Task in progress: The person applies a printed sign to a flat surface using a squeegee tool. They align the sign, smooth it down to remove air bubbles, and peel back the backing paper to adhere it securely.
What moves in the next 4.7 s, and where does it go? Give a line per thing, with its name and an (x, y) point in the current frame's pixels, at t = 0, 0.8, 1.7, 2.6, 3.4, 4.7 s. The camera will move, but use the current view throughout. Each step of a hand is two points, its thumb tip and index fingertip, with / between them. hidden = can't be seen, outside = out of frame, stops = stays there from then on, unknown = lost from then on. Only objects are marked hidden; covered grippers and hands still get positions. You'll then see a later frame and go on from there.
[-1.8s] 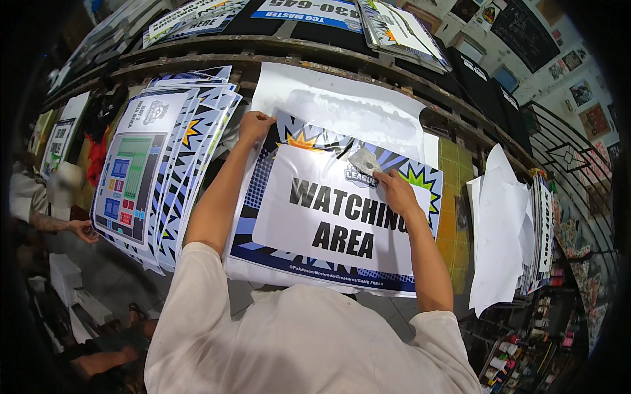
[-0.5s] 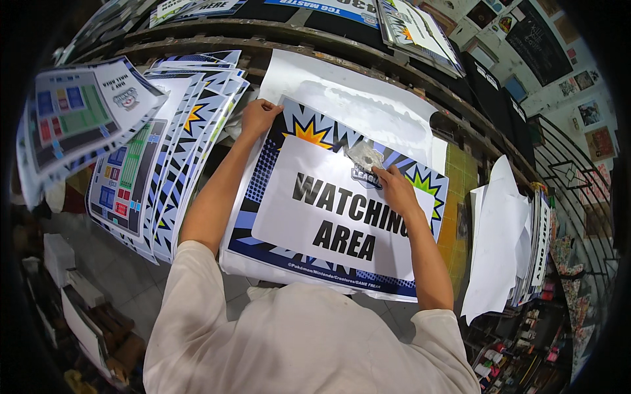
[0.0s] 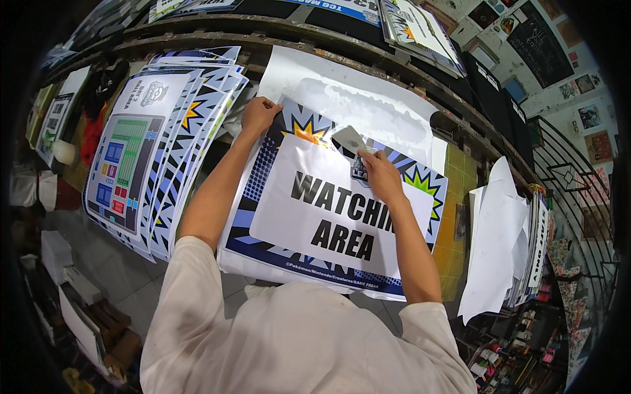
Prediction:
metal scraper squeegee: (355, 144) (339, 139) (363, 163) (310, 149) (341, 170) (364, 218)
left hand: (283, 106)/(272, 109) (283, 109)/(273, 111) (271, 130)/(261, 133) (268, 152)/(250, 154) (253, 173)/(243, 176) (240, 220)/(226, 221)
right hand: (368, 164)/(363, 155) (355, 155)/(347, 148) (387, 174)/(375, 167) (341, 155)/(324, 149) (366, 181)/(354, 172) (390, 233)/(375, 223)

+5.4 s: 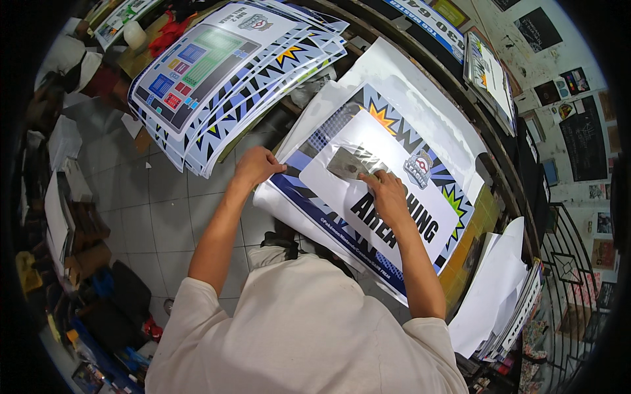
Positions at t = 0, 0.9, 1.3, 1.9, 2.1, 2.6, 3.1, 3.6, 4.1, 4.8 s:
metal scraper squeegee: (352, 167) (366, 210) (369, 207) (354, 204) (335, 199) (308, 191) (341, 190) (322, 190) (339, 203) (322, 167)
left hand: (284, 169)/(273, 169) (283, 183)/(270, 186) (287, 180)/(276, 186) (279, 183)/(269, 187) (277, 182)/(267, 188) (262, 170)/(254, 177) (273, 180)/(266, 171) (314, 229)/(292, 192) (316, 221)/(298, 186) (319, 221)/(302, 184)
right hand: (375, 189)/(364, 176) (391, 230)/(380, 217) (394, 225)/(382, 214) (387, 219)/(367, 208) (371, 211)/(351, 203) (345, 204)/(324, 194) (371, 211)/(357, 197) (353, 211)/(335, 195) (363, 232)/(351, 214) (342, 195)/(331, 177)

